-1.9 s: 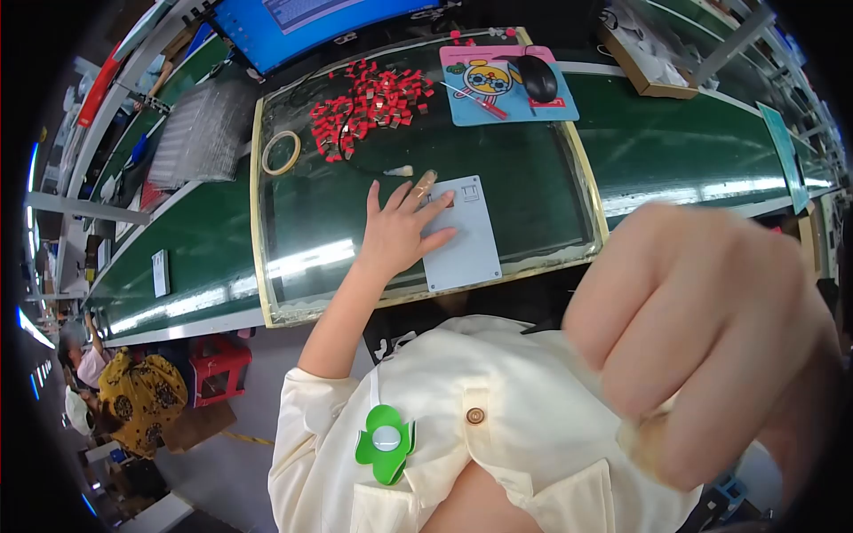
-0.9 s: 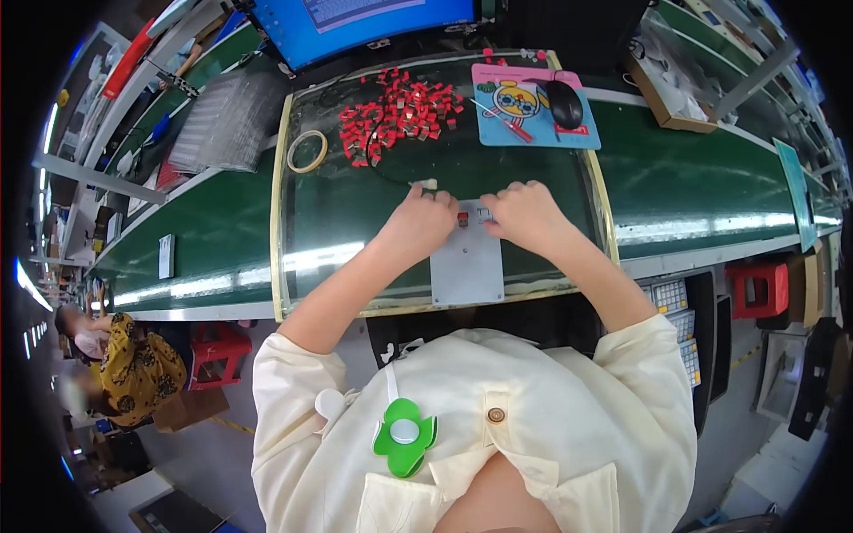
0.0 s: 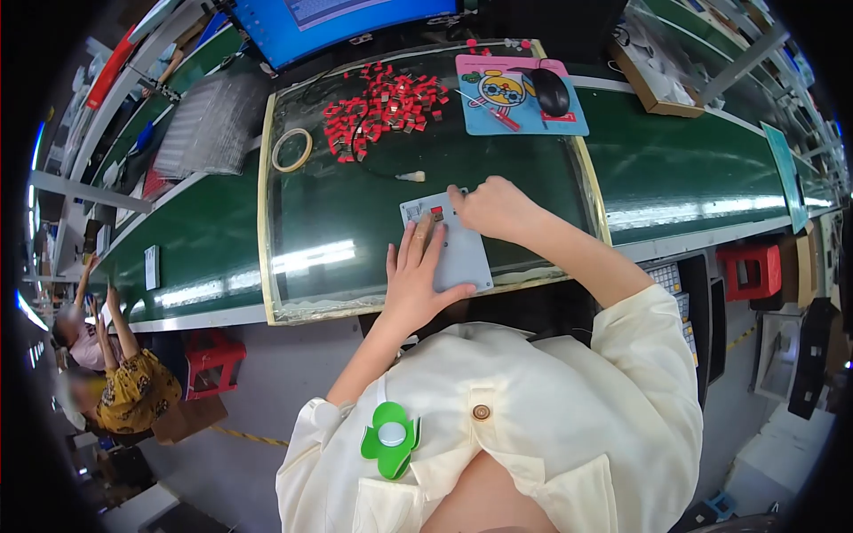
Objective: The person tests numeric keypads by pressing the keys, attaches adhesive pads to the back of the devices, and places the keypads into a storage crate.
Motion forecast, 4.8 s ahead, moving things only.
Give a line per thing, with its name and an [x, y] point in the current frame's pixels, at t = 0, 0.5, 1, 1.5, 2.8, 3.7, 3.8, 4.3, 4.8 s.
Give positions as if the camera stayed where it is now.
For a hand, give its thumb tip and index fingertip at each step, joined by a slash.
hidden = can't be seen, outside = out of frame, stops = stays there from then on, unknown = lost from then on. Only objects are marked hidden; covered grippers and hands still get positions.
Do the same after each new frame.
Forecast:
grey numeric keypad: [449, 245] [353, 248] [248, 275] [225, 244] stops
grey numeric keypad: hidden hidden [643, 352] [705, 280] [436, 245] [432, 232] stops
left hand: [470, 291]/[439, 226] [316, 290]/[300, 262] [239, 290]/[248, 288] [289, 223]/[283, 207] [423, 196]/[422, 197] [413, 219]/[395, 188] [428, 237]/[400, 194] [445, 254]/[411, 195] [445, 253]/[415, 197]
right hand: [471, 211]/[460, 189] [592, 183]/[591, 168] [626, 344]/[655, 345] [699, 318]/[698, 279] [450, 158]/[446, 143] [451, 189]/[442, 171] [445, 204]/[429, 188] [449, 201]/[431, 184] [451, 197]/[436, 178]

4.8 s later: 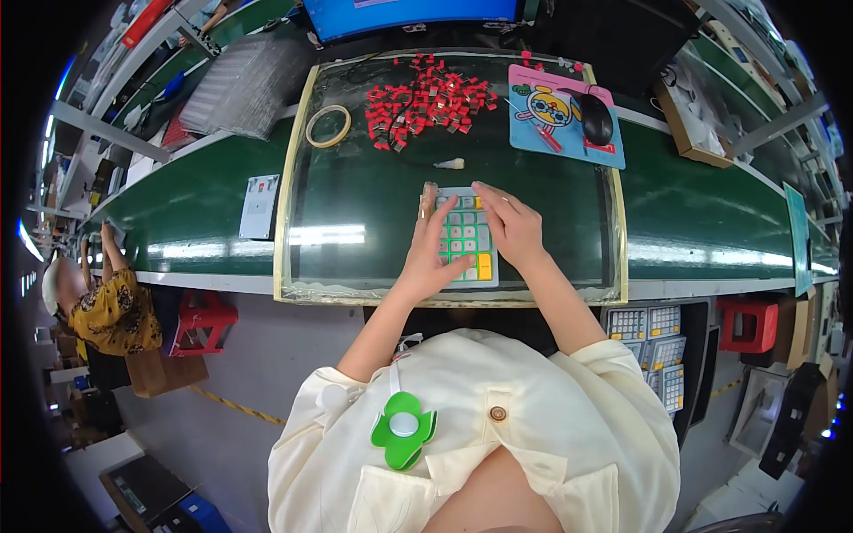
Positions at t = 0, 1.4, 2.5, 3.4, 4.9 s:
left hand: [471, 259]/[452, 199] [471, 259]/[447, 199] [471, 258]/[448, 199] [456, 177]/[459, 167] [453, 298]/[434, 224]

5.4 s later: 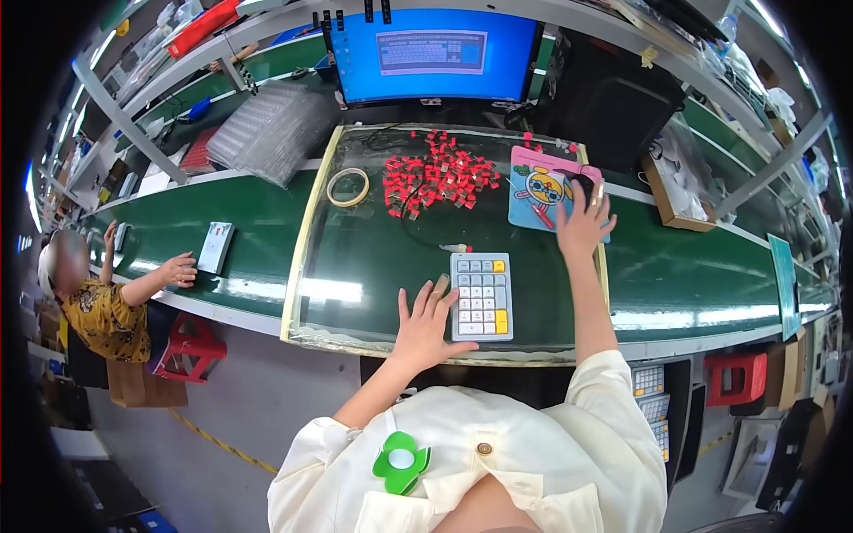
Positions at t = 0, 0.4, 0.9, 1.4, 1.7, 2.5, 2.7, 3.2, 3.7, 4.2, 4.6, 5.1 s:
grey numeric keypad: [481, 297] [482, 296] [481, 296] [482, 296] [483, 295] [484, 294] [484, 301] [481, 298] [498, 294] [498, 296] [496, 314] [486, 314]
red USB dongle: [469, 248] [469, 248] [469, 248] [469, 248] [469, 248] [469, 248] [469, 248] [469, 248] [469, 248] [459, 247] [477, 250] [507, 286]
left hand: [473, 346]/[452, 289] [472, 345]/[453, 289] [472, 345]/[453, 288] [472, 345]/[453, 288] [473, 344]/[453, 289] [467, 343]/[454, 290] [466, 343]/[453, 290] [469, 349]/[448, 290] [452, 248]/[461, 229] [454, 246]/[456, 239] [460, 248]/[462, 244] [491, 297]/[479, 290]
right hand: [558, 207]/[574, 185] [566, 201]/[578, 181] [571, 204]/[580, 183] [522, 236]/[531, 205] [471, 368]/[473, 329] [432, 342]/[431, 295] [435, 325]/[439, 287] [458, 317]/[471, 285] [480, 342]/[492, 293] [483, 336]/[492, 290] [523, 299]/[535, 260] [497, 279]/[506, 270]

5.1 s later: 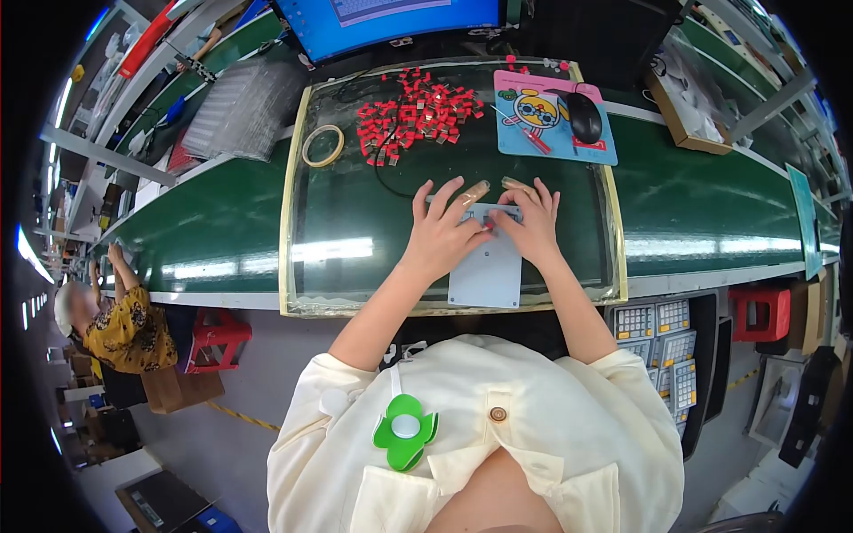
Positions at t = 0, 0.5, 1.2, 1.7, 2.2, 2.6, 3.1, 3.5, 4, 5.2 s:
grey numeric keypad: [486, 256] [483, 255] [480, 253] [476, 261] [465, 276] [305, 272] [261, 263] [266, 218] stops
black USB cable with pale plug: [376, 164] [376, 164] [376, 164] [376, 164] [376, 164] [376, 164] [376, 164] [376, 164] [376, 164] [331, 178]
red USB dongle: [488, 227] [481, 234] [464, 251] [464, 251] [464, 251] hidden hidden hidden hidden hidden
left hand: [485, 237]/[471, 232] [485, 231]/[486, 218] [458, 228]/[471, 215] [443, 238]/[459, 219] [451, 258]/[443, 217] [282, 274]/[267, 267] [255, 271]/[266, 267] [278, 212]/[275, 200] [398, 212]/[406, 191] [333, 169]/[330, 174]
right hand: [491, 216]/[501, 205] [500, 208]/[500, 200] [507, 228]/[501, 207] [497, 236]/[486, 224] [489, 230]/[480, 213] [654, 252]/[664, 243] [631, 331]/[648, 338] [631, 325]/[632, 332] [633, 328]/[636, 337] [644, 326]/[650, 334]

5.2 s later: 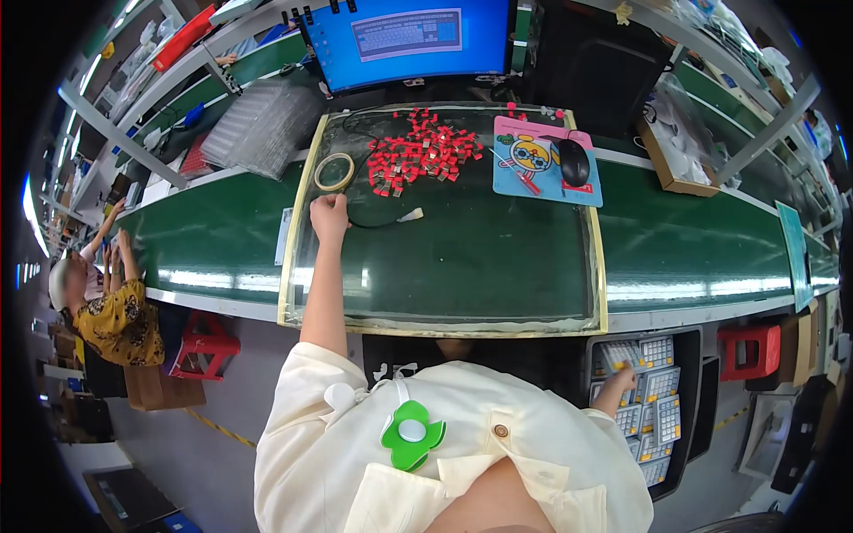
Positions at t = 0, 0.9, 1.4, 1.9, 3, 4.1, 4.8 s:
grey numeric keypad: [618, 358] [463, 290] stops
black USB cable with pale plug: [339, 203] [345, 192] [335, 185] [356, 139] [341, 163] [323, 187] [323, 187]
pile of red USB dongles: [422, 152] [422, 152] [422, 152] [422, 159] [433, 179] [436, 185] [446, 182]
left hand: [342, 194]/[338, 199] [419, 250]/[413, 227] [342, 179]/[338, 163] [396, 114]/[386, 99] [378, 183]/[366, 182] [394, 153]/[388, 137] [417, 161]/[412, 140]
right hand: [628, 362]/[633, 371] [491, 283]/[506, 251] [465, 134]/[464, 122] [413, 121]/[413, 104] [501, 155]/[502, 136] [533, 174]/[534, 162] [525, 178]/[527, 161]

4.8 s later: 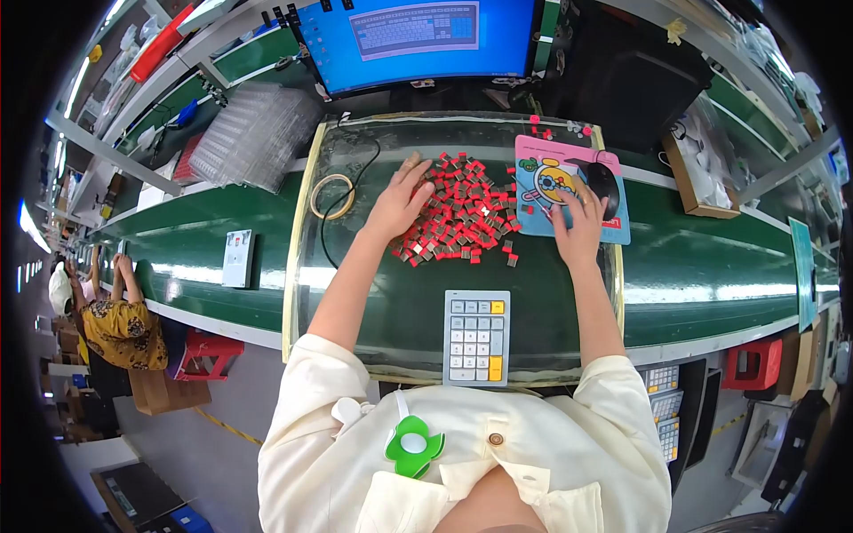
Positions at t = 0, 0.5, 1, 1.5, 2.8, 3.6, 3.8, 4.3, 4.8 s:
grey numeric keypad: [476, 338] [476, 338] [476, 338] [476, 338] [479, 334] [476, 340] [475, 343] [474, 332] [468, 314]
black USB cable with pale plug: [327, 213] [327, 213] [327, 213] [367, 229] [367, 230] [361, 240] stops
left hand: [429, 192]/[423, 164] [456, 249]/[441, 185] [395, 251]/[381, 209] [410, 301]/[413, 286] [483, 288]/[467, 287] [459, 282]/[463, 268] [455, 351]/[458, 325] [472, 380]/[478, 356] [468, 365]/[475, 341]
right hand: [550, 214]/[554, 196] [478, 247]/[473, 198] [516, 226]/[521, 205] [530, 219]/[528, 208] [530, 213]/[534, 206] [532, 218]/[535, 209] [514, 294]/[514, 283] [498, 310]/[491, 297] [492, 284]/[486, 274]

